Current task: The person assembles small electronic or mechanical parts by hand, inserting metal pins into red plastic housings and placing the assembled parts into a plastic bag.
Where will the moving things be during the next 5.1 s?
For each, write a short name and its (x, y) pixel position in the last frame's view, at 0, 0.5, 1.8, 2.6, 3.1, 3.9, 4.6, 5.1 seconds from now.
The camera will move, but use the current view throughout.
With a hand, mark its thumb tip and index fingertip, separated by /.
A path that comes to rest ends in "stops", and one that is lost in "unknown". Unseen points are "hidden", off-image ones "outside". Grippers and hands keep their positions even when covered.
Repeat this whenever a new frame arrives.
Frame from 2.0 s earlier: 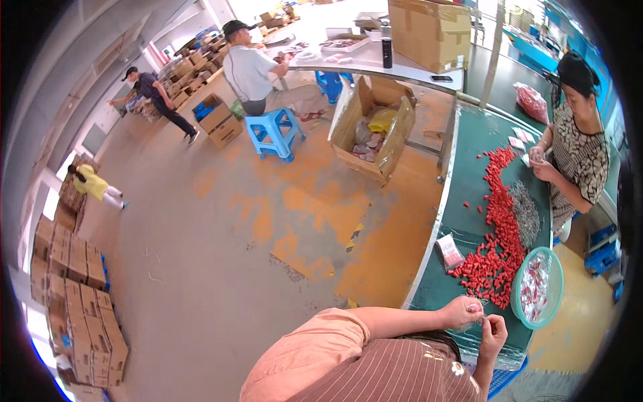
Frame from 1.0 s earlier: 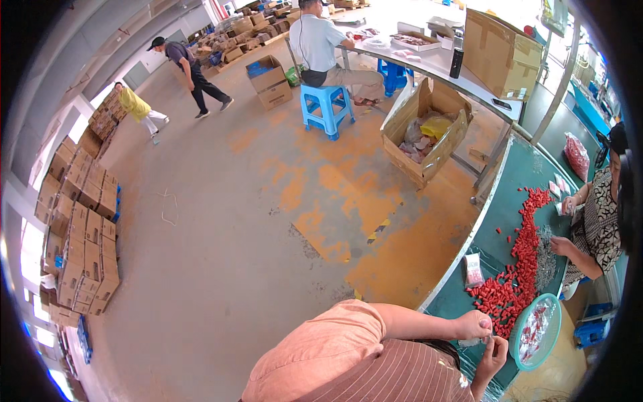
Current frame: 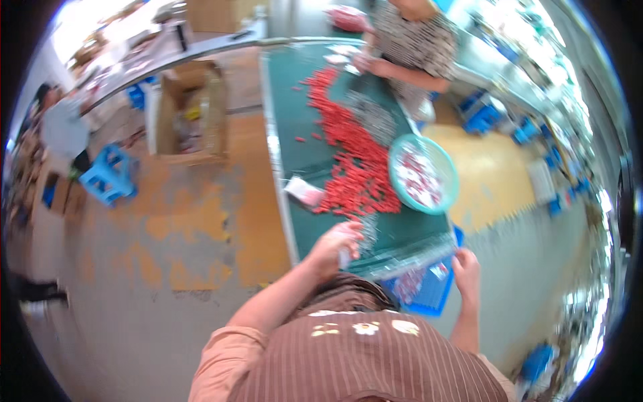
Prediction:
bunch of small clear zip bags: (345, 253) (358, 258) (348, 240) (345, 243) (343, 241) (345, 246) (328, 241) (334, 240)
small clear zip bag: hidden (373, 248) (370, 239) (371, 244) (368, 243) (358, 250) (351, 240) (355, 246)
left hand: (356, 243)/(362, 226) (370, 245)/(371, 242) (368, 250)/(365, 251) (366, 252)/(363, 253) (363, 250)/(357, 251) (356, 248)/(353, 251) (340, 244)/(338, 245) (344, 245)/(340, 247)
right hand: (456, 260)/(457, 255) (383, 252)/(384, 242) (375, 243)/(375, 235) (378, 239)/(373, 236) (374, 244)/(378, 240) (363, 255)/(363, 254) (373, 234)/(373, 232) (379, 234)/(376, 232)

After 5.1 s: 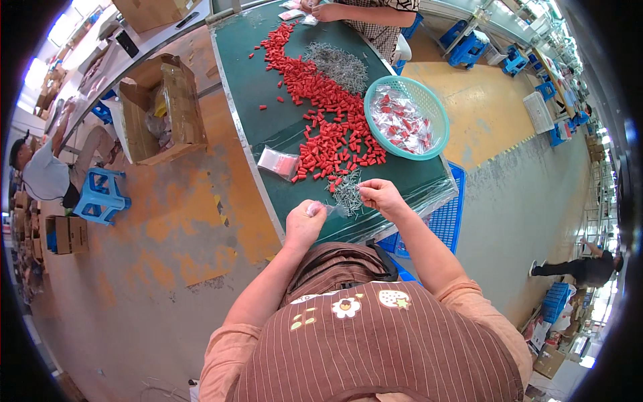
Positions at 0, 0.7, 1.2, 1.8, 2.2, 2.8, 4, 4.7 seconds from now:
bunch of small clear zip bags: (313, 208) (321, 202) (329, 199) (322, 197) (304, 198) (303, 200) (306, 200) (318, 197)
small clear zip bag: (337, 210) (337, 206) (342, 205) (339, 203) (327, 203) (323, 202) (327, 204) (331, 201)
pinch of metal pins: (358, 187) (356, 189) (345, 202) hidden hidden hidden hidden hidden
few red plastic housings: hidden hidden hidden hidden hidden (343, 163) (349, 173) (330, 193)
left hand: (324, 211)/(321, 213) (328, 203)/(321, 210) (337, 203)/(331, 206) (330, 203)/(326, 206) (317, 206)/(314, 207) (313, 206)/(312, 208) (316, 207)/(314, 210) (327, 200)/(322, 204)
right hand: (361, 190)/(358, 189) (360, 192)/(358, 191) (352, 206)/(351, 203) (360, 194)/(357, 190) (345, 175)/(345, 166) (349, 167)/(350, 163) (355, 172)/(353, 169) (341, 203)/(337, 199)

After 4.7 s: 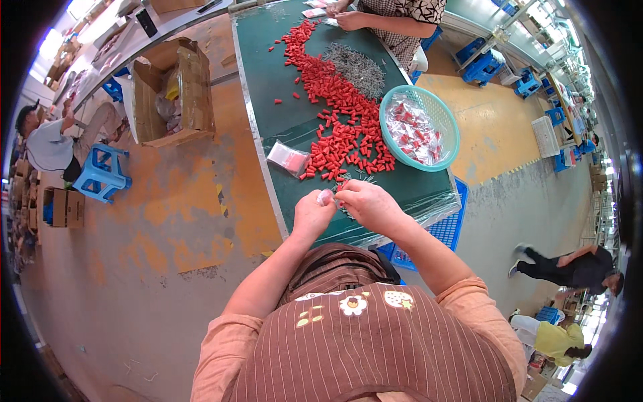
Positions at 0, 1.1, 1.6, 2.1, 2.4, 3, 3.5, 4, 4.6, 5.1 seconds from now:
bunch of small clear zip bags: (325, 197) (327, 200) (330, 201) (338, 205) (335, 210) (340, 218) (336, 216) (334, 211) (330, 210) (328, 207)
small clear zip bag: (338, 202) (355, 207) (356, 206) (362, 212) hidden hidden hidden hidden hidden hidden
small clear zip bag: hidden hidden hidden hidden hidden hidden (359, 216) (360, 211) (350, 213) (349, 204)
few red plastic housings: (339, 194) (351, 209) (354, 208) hidden hidden hidden hidden hidden hidden hidden
left hand: (333, 201)/(328, 204) (346, 205)/(345, 204) (350, 206)/(349, 205) (356, 211)/(356, 207) (343, 202)/(353, 192) (350, 210)/(352, 186) (349, 207)/(354, 202) (351, 216)/(350, 214) (349, 214)/(345, 217) (348, 211)/(346, 213)
right hand: (348, 205)/(345, 201) (366, 202)/(364, 195) (361, 206)/(361, 196) (371, 211)/(372, 205) (446, 211)/(445, 207) (354, 218)/(357, 207) (364, 209)/(360, 206) (368, 207)/(363, 204) (360, 213)/(362, 206) (356, 209)/(356, 206)

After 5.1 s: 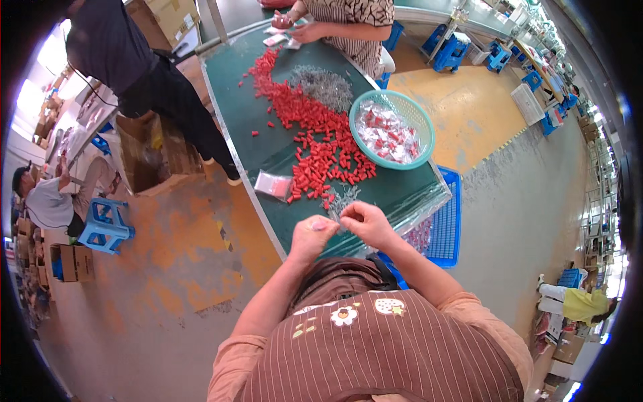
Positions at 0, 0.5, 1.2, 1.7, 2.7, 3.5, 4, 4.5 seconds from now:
small clear zip bag: (337, 219) (340, 231) hidden hidden hidden (341, 227) (341, 231) (339, 233)
left hand: (337, 226)/(335, 228) (339, 232)/(337, 234) (331, 231)/(329, 232) (335, 234)/(333, 237) (324, 233)/(332, 223) (336, 232)/(333, 233) stops
right hand: (344, 223)/(343, 220) (342, 230)/(345, 228) (335, 230)/(337, 227) (336, 228)/(339, 226) (337, 228)/(339, 225) (349, 229)/(350, 229) (344, 234)/(347, 234) (346, 234)/(347, 233)

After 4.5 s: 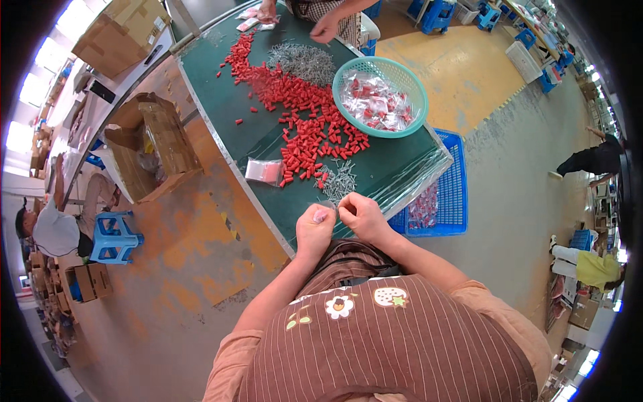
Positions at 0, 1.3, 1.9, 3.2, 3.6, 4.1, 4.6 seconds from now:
bunch of small clear zip bags: (320, 216) (305, 213) (323, 232) (310, 204) (313, 199) (316, 199) (293, 202)
small clear zip bag: (336, 210) (327, 201) (343, 234) (327, 206) (325, 202) (325, 201) (314, 200)
pinch of metal pins: hidden hidden (349, 181) (347, 176) (323, 198) hidden hidden
left hand: (332, 213)/(331, 218) (318, 212)/(318, 212) (328, 234)/(325, 237) (318, 208)/(316, 211) (318, 200)/(314, 205) (321, 197)/(318, 205) (304, 204)/(303, 209)
right hand: (342, 211)/(344, 209) (341, 201)/(341, 196) (353, 184)/(353, 182) (352, 179)/(350, 177) (332, 200)/(327, 195) (335, 203)/(333, 203) (322, 177)/(321, 166)

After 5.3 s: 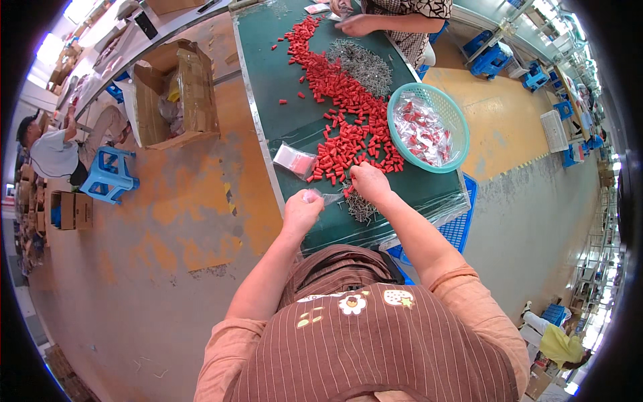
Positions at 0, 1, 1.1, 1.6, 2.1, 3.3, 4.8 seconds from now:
bunch of small clear zip bags: (309, 196) (334, 198) (336, 199) (335, 198) (334, 197) (316, 199) (328, 202)
small clear zip bag: (331, 199) (345, 203) (346, 204) (348, 204) (349, 200) (331, 199) (356, 204)
few red plastic housings: (352, 176) (344, 196) (345, 201) (347, 204) (348, 199) (328, 196) (354, 205)
left hand: (321, 201)/(319, 203) (339, 199)/(332, 204) (342, 200)/(335, 205) (342, 203)/(336, 205) (346, 203)/(343, 204) (321, 203)/(316, 205) (350, 203)/(349, 202)
right hand: (356, 180)/(356, 176) (351, 200)/(348, 194) (351, 204)/(349, 198) (357, 201)/(351, 193) (356, 201)/(351, 192) (350, 195)/(349, 192) (366, 205)/(366, 192)

